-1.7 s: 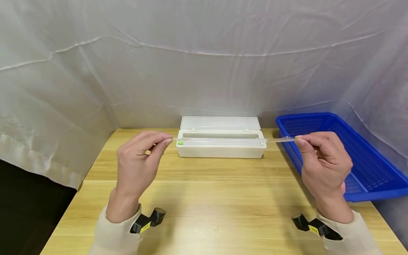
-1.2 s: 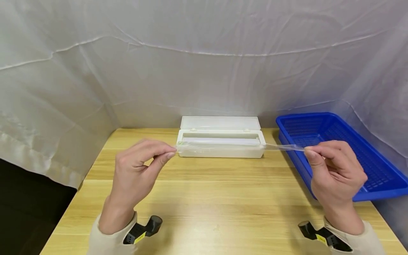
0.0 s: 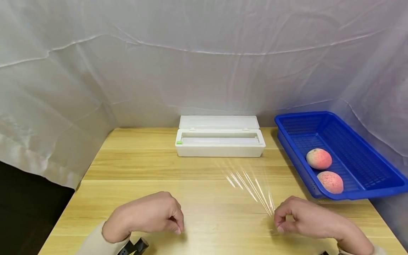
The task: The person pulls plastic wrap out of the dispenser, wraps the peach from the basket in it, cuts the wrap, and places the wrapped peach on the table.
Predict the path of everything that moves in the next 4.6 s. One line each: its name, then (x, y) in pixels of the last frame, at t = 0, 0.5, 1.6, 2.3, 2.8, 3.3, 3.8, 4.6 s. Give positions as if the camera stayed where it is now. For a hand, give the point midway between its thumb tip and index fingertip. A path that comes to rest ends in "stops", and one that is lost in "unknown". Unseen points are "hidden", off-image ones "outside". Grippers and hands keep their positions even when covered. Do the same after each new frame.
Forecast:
left hand: (181, 235) (176, 240) (175, 242) (186, 200) (195, 190) (197, 187) (194, 178) (201, 197)
right hand: (281, 231) (278, 237) (272, 244) (261, 209) (252, 189) (253, 182) (251, 169) (276, 156)

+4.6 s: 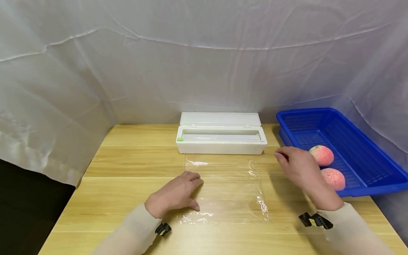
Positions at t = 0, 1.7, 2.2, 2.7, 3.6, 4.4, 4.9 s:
pink peach: (333, 179) hidden (324, 151) (295, 143) (245, 185) (240, 190) (223, 202)

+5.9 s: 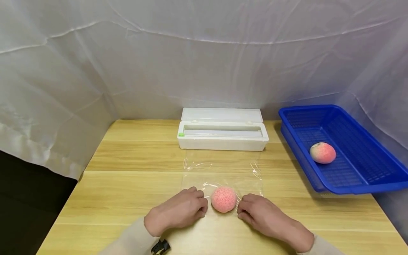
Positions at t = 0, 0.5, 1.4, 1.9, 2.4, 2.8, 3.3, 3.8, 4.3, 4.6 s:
clear plastic wrap sheet: (223, 183) (223, 182) (223, 177) (224, 181) (223, 177) (224, 175) (222, 174) (223, 169) (224, 166) (223, 162)
pink peach: (224, 200) (224, 199) (222, 188) (223, 184) (221, 179) (220, 177) (220, 175) (221, 170) (224, 167) (223, 164)
left hand: (204, 213) (205, 207) (193, 183) (227, 187) (224, 175) (223, 171) (224, 168) unknown
right hand: (241, 216) (233, 205) (222, 185) (222, 182) unknown

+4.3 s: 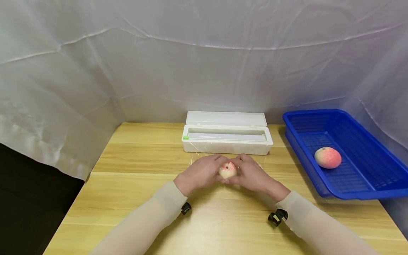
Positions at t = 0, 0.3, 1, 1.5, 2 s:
clear plastic wrap sheet: (228, 169) (226, 165) (224, 165) (219, 162) (223, 161)
pink peach: (228, 170) (226, 167) (224, 164) (224, 161) (223, 161)
left hand: (229, 171) (228, 166) (226, 160) (202, 158) unknown
right hand: (226, 172) (230, 163) (226, 167) (223, 161) (223, 159)

